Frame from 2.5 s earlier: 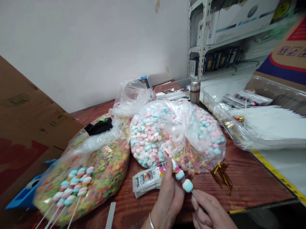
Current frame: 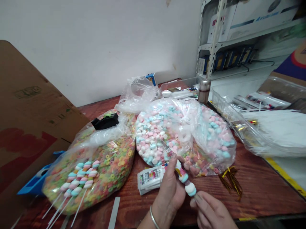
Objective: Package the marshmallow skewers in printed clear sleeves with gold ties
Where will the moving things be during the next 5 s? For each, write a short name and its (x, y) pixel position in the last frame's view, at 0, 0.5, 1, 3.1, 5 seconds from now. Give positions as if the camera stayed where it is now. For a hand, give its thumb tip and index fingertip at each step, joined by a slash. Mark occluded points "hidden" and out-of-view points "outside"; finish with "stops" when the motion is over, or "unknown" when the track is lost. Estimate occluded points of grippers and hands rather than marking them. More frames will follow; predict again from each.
blue and white marshmallow skewer: (187, 183) (192, 178) (190, 178) (190, 178) (182, 175)
left hand: (177, 156)/(181, 160) (177, 155)/(180, 154) (179, 157)/(184, 160) (178, 159)/(188, 163) (171, 154)/(175, 152)

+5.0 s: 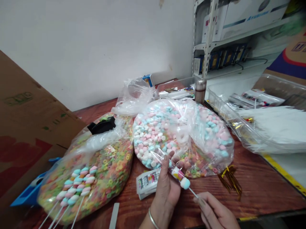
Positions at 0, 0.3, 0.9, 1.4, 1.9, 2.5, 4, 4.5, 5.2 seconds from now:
blue and white marshmallow skewer: (181, 177) (181, 178) (182, 171) (183, 173) (185, 175) (181, 173) (181, 169) (179, 171) (174, 199)
printed clear sleeve: (169, 164) (169, 164) (171, 157) (172, 158) (173, 159) (171, 159) (175, 160) (176, 164) (171, 189)
left hand: (169, 157)/(173, 154) (174, 157)/(175, 160) (176, 159)/(179, 157) (179, 157)/(182, 162) (180, 159)/(184, 164) (176, 156)/(178, 157) (173, 156)/(179, 154) (180, 155)/(181, 156) (174, 180)/(175, 184)

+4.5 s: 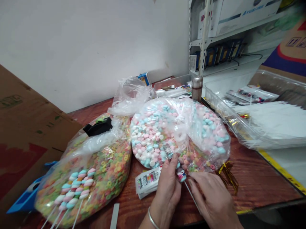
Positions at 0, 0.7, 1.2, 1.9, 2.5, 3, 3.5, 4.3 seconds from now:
blue and white marshmallow skewer: (178, 170) (173, 198) (166, 180) (178, 155) (180, 159) (170, 156) (172, 159) (181, 160)
printed clear sleeve: (174, 163) (170, 188) (160, 173) (174, 147) (176, 151) (165, 150) (168, 154) (178, 154)
left hand: (178, 154)/(179, 156) (172, 179)/(174, 183) (165, 166)/(165, 164) (174, 166)/(176, 163) (173, 162)/(172, 158) (176, 154)/(174, 144) (178, 158)/(185, 154) (187, 166)/(190, 162)
right hand: (194, 185)/(189, 177) (190, 217)/(184, 220) (182, 201)/(183, 212) (187, 178)/(185, 184) (188, 176)/(184, 182) unknown

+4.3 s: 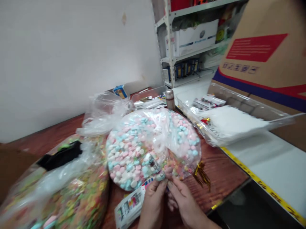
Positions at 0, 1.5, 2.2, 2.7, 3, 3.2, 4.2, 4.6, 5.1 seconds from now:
blue and white marshmallow skewer: (162, 176) (173, 163) (182, 164) (176, 162) (174, 161) (175, 161) (172, 192) outside hidden
printed clear sleeve: (158, 170) (174, 161) (184, 163) (177, 160) (175, 159) (176, 159) (171, 190) outside hidden
gold twist tie: hidden (200, 169) (177, 175) (174, 175) (172, 174) (173, 173) (182, 202) outside hidden
left hand: (167, 181)/(171, 176) (168, 173)/(173, 175) (173, 175)/(176, 174) (173, 173)/(175, 171) (170, 174)/(175, 170) (171, 173)/(175, 168) (165, 221)/(176, 204) outside unknown
right hand: (170, 183)/(166, 189) (199, 176)/(197, 178) (176, 177)/(179, 185) (176, 175)/(177, 182) (176, 175)/(174, 180) (176, 174)/(175, 179) (181, 207)/(185, 211) outside (152, 192)/(149, 186)

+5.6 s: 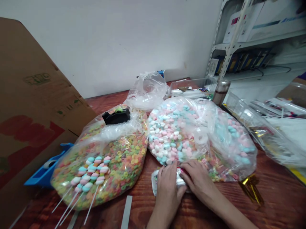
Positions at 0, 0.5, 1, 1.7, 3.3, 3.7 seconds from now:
printed clear sleeve: (176, 176) (187, 171) (198, 166) (197, 182) (168, 186) outside
left hand: (180, 184)/(178, 161) (182, 185)/(174, 162) (196, 168)/(192, 163) (199, 174)/(193, 170) (161, 179)/(160, 181) outside
right hand: (183, 171)/(181, 170) (207, 164)/(201, 160) (214, 177)/(216, 160) (212, 180)/(216, 193) unknown

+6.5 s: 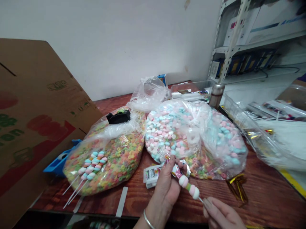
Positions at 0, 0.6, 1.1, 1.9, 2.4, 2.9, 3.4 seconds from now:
printed clear sleeve: (173, 167) (173, 165) (175, 163) (176, 164) (175, 162) (177, 160) (181, 159)
pink and white marshmallow skewer: hidden (188, 184) (188, 183) (189, 179) (186, 180) (188, 177) (191, 174)
left hand: (174, 156)/(174, 157) (175, 156)/(176, 159) (177, 156)/(178, 159) (176, 156)/(182, 161) (175, 154)/(181, 160) (177, 157)/(183, 157) (187, 163)/(193, 168)

